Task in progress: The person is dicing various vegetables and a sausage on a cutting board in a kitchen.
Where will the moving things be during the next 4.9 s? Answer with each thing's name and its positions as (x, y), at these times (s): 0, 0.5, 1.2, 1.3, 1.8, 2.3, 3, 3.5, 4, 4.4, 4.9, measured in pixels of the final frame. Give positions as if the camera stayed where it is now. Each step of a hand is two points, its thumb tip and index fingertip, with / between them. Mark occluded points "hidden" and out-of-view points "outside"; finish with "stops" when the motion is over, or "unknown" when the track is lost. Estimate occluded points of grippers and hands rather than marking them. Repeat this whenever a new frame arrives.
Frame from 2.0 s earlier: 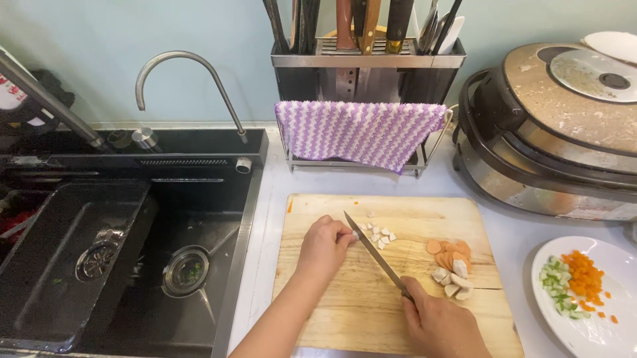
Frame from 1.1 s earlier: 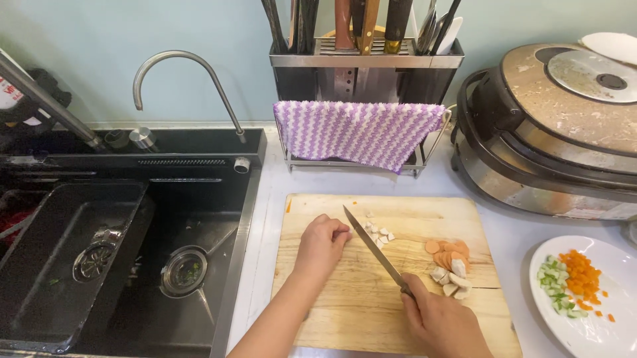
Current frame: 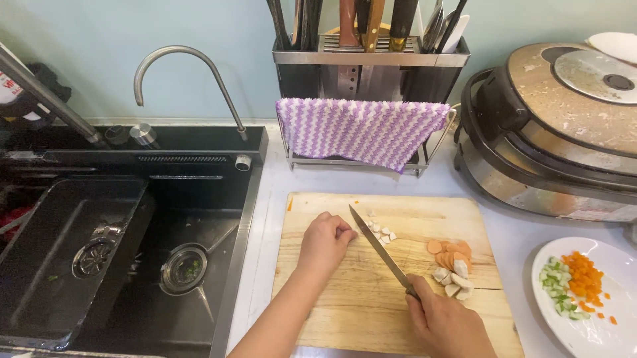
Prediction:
pale sausage slice: (440, 272) (440, 272) (447, 274) (448, 275) (346, 221) (357, 233) stops
left hand: (354, 233)/(347, 234) (353, 233)/(347, 235) (441, 284)/(429, 264) (441, 282)/(432, 268) (349, 226)/(341, 220) (355, 237)/(349, 236) (353, 236)/(349, 236) (356, 238)/(351, 237) (349, 237)/(349, 238) stops
right hand: (411, 300)/(412, 283) (403, 303)/(406, 288) (413, 304)/(419, 295) (413, 306)/(416, 293) (407, 303)/(407, 283) (402, 301)/(405, 285) (406, 303)/(408, 287) (402, 301)/(405, 288) (405, 301)/(407, 284) stops

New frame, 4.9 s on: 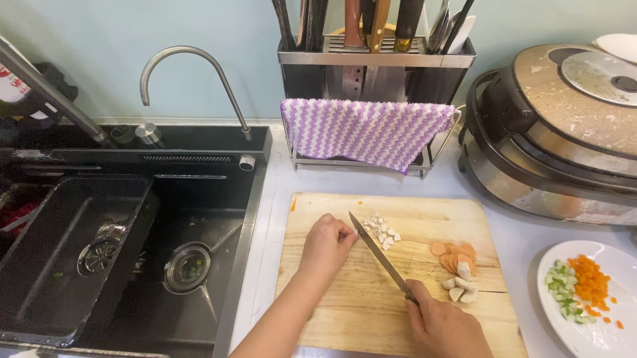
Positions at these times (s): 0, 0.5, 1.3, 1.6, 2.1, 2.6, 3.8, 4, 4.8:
pale sausage slice: hidden hidden (449, 284) (449, 284) (449, 284) (457, 282) (362, 237) (362, 235) hidden
left hand: (354, 237)/(347, 239) (352, 236)/(348, 238) (361, 238)/(356, 235) (362, 240)/(354, 241) (360, 235)/(354, 236) (453, 286)/(444, 277) (360, 237)/(353, 237) (359, 236)/(351, 238) (353, 236)/(352, 236)
right hand: (410, 304)/(412, 286) (405, 305)/(408, 289) (414, 300)/(419, 286) (410, 301)/(413, 288) (413, 305)/(418, 295) (415, 306)/(426, 291) (406, 302)/(411, 291) (415, 309)/(420, 295) (412, 302)/(418, 292)

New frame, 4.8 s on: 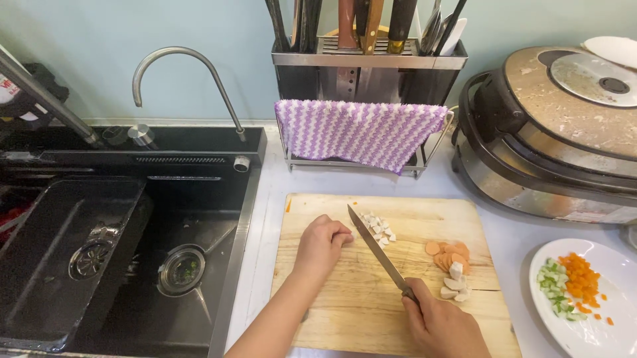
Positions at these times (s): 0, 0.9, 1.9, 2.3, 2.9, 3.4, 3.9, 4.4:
pale sausage slice: (456, 271) (456, 271) (456, 271) (456, 271) (459, 271) (357, 221) (351, 237) (353, 239)
left hand: (348, 236)/(347, 236) (351, 236)/(342, 239) (347, 234)/(341, 237) (347, 235)/(340, 238) (457, 271)/(464, 262) (360, 229)/(354, 223) (349, 238)/(342, 240) (350, 238)/(339, 242)
right hand: (407, 301)/(412, 292) (399, 302)/(402, 291) (402, 301)/(407, 289) (394, 299)/(400, 290) (413, 314)/(422, 308) (409, 303)/(412, 291) (400, 301)/(402, 288) (403, 302)/(406, 287)

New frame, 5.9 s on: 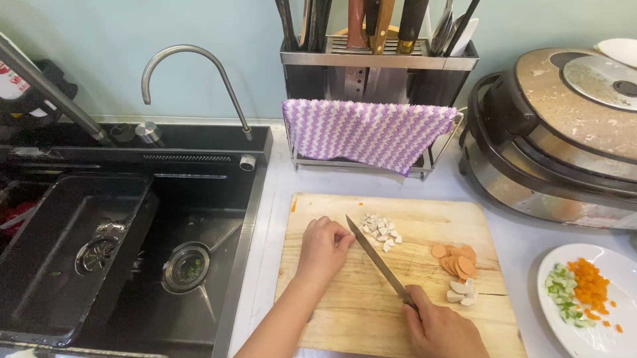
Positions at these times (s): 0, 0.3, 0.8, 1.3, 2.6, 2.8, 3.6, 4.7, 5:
kitchen knife with dark handle: (384, 267) (379, 261) (390, 263) (386, 259) (375, 266) (381, 266) (370, 262) (373, 267) (389, 266)
pale sausage slice: (459, 287) (459, 287) (459, 287) (460, 288) (349, 238) (349, 237) hidden hidden hidden
left hand: (351, 238)/(343, 241) (349, 237)/(342, 240) (350, 234)/(345, 235) (457, 308)/(444, 285) (346, 237)/(343, 236) (344, 238)/(340, 239) (342, 238)/(336, 239) (341, 237)/(336, 239) (374, 226)/(370, 223)
right hand: (408, 309)/(409, 293) (403, 303)/(405, 287) (411, 303)/(417, 296) (417, 317)/(429, 321) (396, 307)/(401, 290) (405, 307)/(410, 296) (392, 302)/(395, 287) (396, 307)/(400, 295) (407, 306)/(413, 297)

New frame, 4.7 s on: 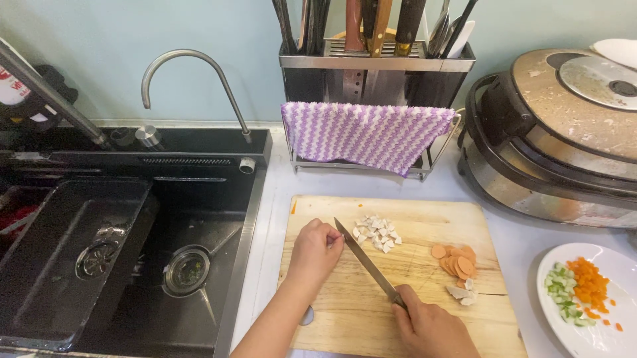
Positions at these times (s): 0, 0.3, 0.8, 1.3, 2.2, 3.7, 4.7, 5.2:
kitchen knife with dark handle: (373, 268) (389, 268) (380, 263) (377, 264) (376, 259) (367, 265) (382, 269) (383, 261)
pale sausage slice: (457, 291) (457, 291) (462, 293) (336, 231) (349, 240) hidden hidden hidden
pale sausage slice: hidden (467, 299) (467, 299) (467, 299) (467, 299) (467, 299) (386, 254) (349, 232)
left hand: (341, 239)/(336, 241) (374, 228)/(370, 225) (456, 299)/(449, 288) (340, 239)/(331, 228) (345, 240)/(342, 243) (341, 243)/(334, 245) (482, 316)/(459, 284) (351, 232)/(341, 231)
right hand: (397, 308)/(401, 296) (408, 307)/(414, 298) (408, 318)/(418, 313) (400, 304)/(403, 289) (399, 300)/(404, 288) (390, 306)/(394, 291) (419, 318)/(424, 309) (406, 305)/(409, 290)

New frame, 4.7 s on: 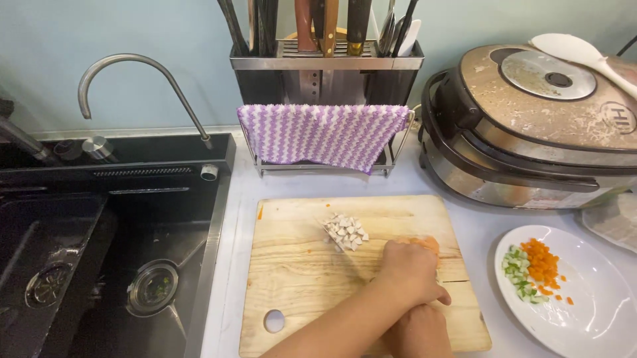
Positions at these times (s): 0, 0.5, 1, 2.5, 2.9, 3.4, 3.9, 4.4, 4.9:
pale sausage slice: (355, 252) (315, 234) (315, 242) (315, 242) hidden hidden hidden hidden hidden
left hand: (447, 303)/(425, 274) (318, 233)/(308, 233) (315, 246)/(310, 245) (313, 246)/(305, 250) (312, 245)/(306, 247) (314, 241)/(309, 243) (437, 274)/(440, 271) (438, 279)/(441, 279) (437, 278)/(436, 278)
right hand: (390, 311)/(395, 302) (376, 300)/(379, 285) (370, 305)/(372, 286) (369, 303)/(373, 289) (368, 303)/(371, 286) (376, 302)/(382, 294) (386, 317)/(397, 316) (385, 318)/(393, 315) (391, 329)/(398, 322)

